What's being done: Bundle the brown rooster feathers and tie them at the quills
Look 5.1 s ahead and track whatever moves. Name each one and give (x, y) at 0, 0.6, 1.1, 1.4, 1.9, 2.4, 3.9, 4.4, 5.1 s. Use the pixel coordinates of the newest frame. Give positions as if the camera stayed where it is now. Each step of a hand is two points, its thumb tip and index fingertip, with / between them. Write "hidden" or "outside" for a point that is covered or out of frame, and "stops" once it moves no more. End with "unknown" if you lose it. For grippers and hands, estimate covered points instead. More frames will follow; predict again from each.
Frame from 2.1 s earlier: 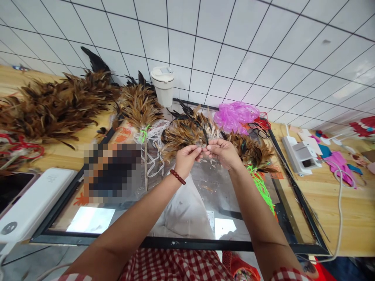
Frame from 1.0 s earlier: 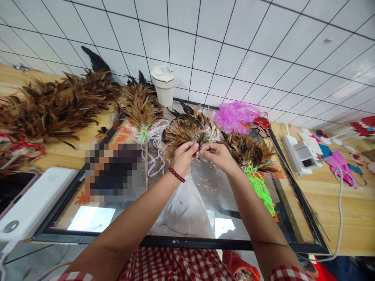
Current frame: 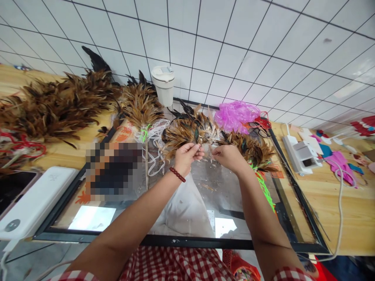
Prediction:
left hand: (202, 145)/(199, 148) (204, 147)/(201, 149) (208, 151)/(206, 153) (204, 146)/(203, 148) (201, 145)/(199, 147) (203, 146)/(202, 148) (207, 149)/(204, 151) (197, 141)/(196, 144) (205, 147)/(203, 150)
right hand: (214, 156)/(212, 157) (208, 148)/(210, 149) (207, 146)/(207, 148) (209, 158)/(213, 160) (216, 142)/(216, 144) (201, 146)/(207, 142) (204, 144)/(203, 146) (210, 161)/(209, 163) (204, 145)/(203, 149)

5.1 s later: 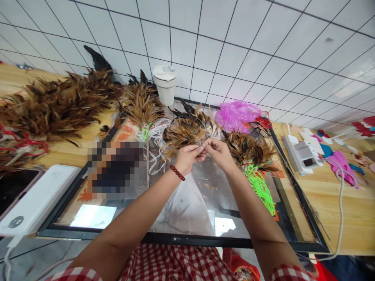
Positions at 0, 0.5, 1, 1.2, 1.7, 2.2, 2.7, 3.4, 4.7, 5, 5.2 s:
left hand: (206, 146)/(204, 149) (195, 138)/(194, 141) (205, 144)/(202, 147) (204, 144)/(201, 147) (207, 148)/(205, 151) (196, 138)/(195, 140) (195, 137)/(194, 141) (196, 139)/(193, 144) (211, 151)/(209, 156) (210, 151)/(211, 154) (205, 146)/(205, 149)
right hand: (205, 144)/(204, 148) (204, 155)/(203, 156) (203, 145)/(208, 150) (203, 146)/(206, 150) (204, 144)/(206, 147) (211, 147)/(208, 147) (210, 147)/(210, 150) (206, 154)/(208, 153) (208, 147)/(207, 152) (205, 145)/(208, 149) (198, 154)/(203, 135)

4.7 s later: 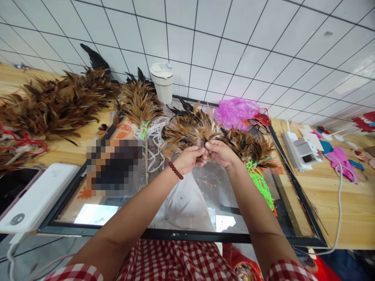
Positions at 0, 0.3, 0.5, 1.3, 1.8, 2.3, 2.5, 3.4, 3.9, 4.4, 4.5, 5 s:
small bunch of brown rooster feathers: (187, 135) (189, 135) (187, 134) (183, 132) (183, 135) (181, 131) (180, 131) (183, 133) (179, 128) (180, 130) stops
left hand: (209, 148)/(207, 153) (208, 148)/(209, 151) (203, 143)/(203, 146) (200, 144)/(200, 148) (202, 150)/(201, 158) (198, 140)/(197, 147) (198, 140)/(197, 147) (203, 143)/(201, 149) (188, 133)/(188, 138) (192, 136)/(192, 141) (194, 138)/(194, 142) (199, 140)/(198, 144)
right hand: (206, 145)/(206, 150) (203, 142)/(207, 147) (196, 152)/(201, 133) (208, 152)/(205, 152) (208, 145)/(205, 145) (208, 146)/(208, 141) (210, 144)/(208, 143) (203, 143)/(200, 142) (201, 149)/(197, 146) (205, 140)/(206, 143) (206, 138)/(207, 143) (201, 141)/(203, 146)

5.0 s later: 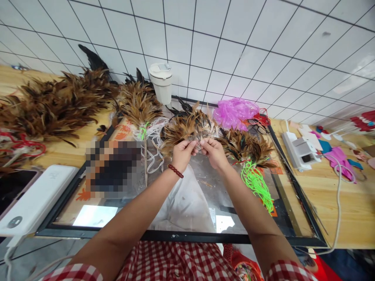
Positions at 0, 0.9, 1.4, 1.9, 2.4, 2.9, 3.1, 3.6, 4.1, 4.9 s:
small bunch of brown rooster feathers: (182, 131) (184, 132) (188, 136) (179, 130) (177, 128) (184, 134) stops
left hand: (198, 141)/(197, 144) (201, 142)/(199, 146) (208, 151)/(208, 155) (195, 137)/(196, 142) (189, 134)/(190, 139) (202, 144)/(200, 151) (200, 145)/(199, 151) (197, 142)/(198, 146) (199, 143)/(197, 150) (198, 142)/(199, 145)
right hand: (200, 141)/(202, 146) (198, 145)/(200, 144) (202, 145)/(206, 150) (197, 150)/(196, 149) (202, 143)/(204, 144) (201, 143)/(205, 147) (202, 142)/(206, 146) (199, 145)/(200, 146) (202, 143)/(201, 147) (201, 142)/(201, 143)

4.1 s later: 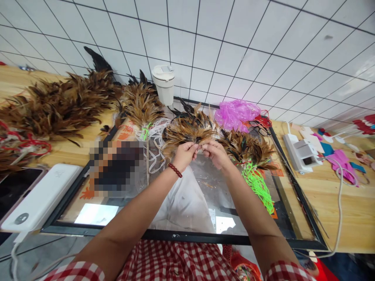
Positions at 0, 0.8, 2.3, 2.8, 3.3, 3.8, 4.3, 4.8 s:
left hand: (200, 144)/(198, 151) (200, 143)/(201, 146) (192, 136)/(193, 141) (185, 135)/(187, 140) (187, 136)/(189, 141) (197, 139)/(198, 144) (196, 139)/(194, 146) (199, 142)/(199, 146)
right hand: (203, 145)/(202, 148) (203, 143)/(203, 144) (208, 141)/(207, 136) (198, 152)/(195, 150) (206, 141)/(205, 143) (206, 144)/(203, 141) (203, 144)/(201, 142) (206, 139)/(207, 141)

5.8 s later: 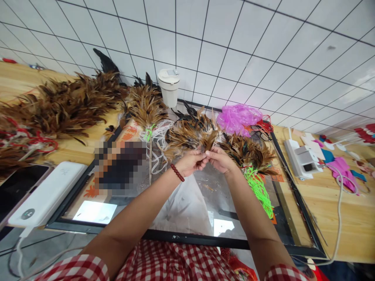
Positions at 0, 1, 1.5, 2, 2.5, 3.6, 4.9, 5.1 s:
left hand: (210, 154)/(206, 159) (202, 144)/(201, 148) (204, 148)/(204, 150) (200, 147)/(202, 150) (203, 149)/(204, 152) (210, 153)/(209, 158) (200, 145)/(201, 149) (202, 149)/(203, 152)
right hand: (206, 152)/(205, 154) (203, 155)/(205, 145) (205, 174)/(206, 177) (214, 190)/(213, 191) (206, 150)/(207, 151) (205, 148)/(209, 154) (214, 154)/(207, 155) (213, 155)/(206, 157)

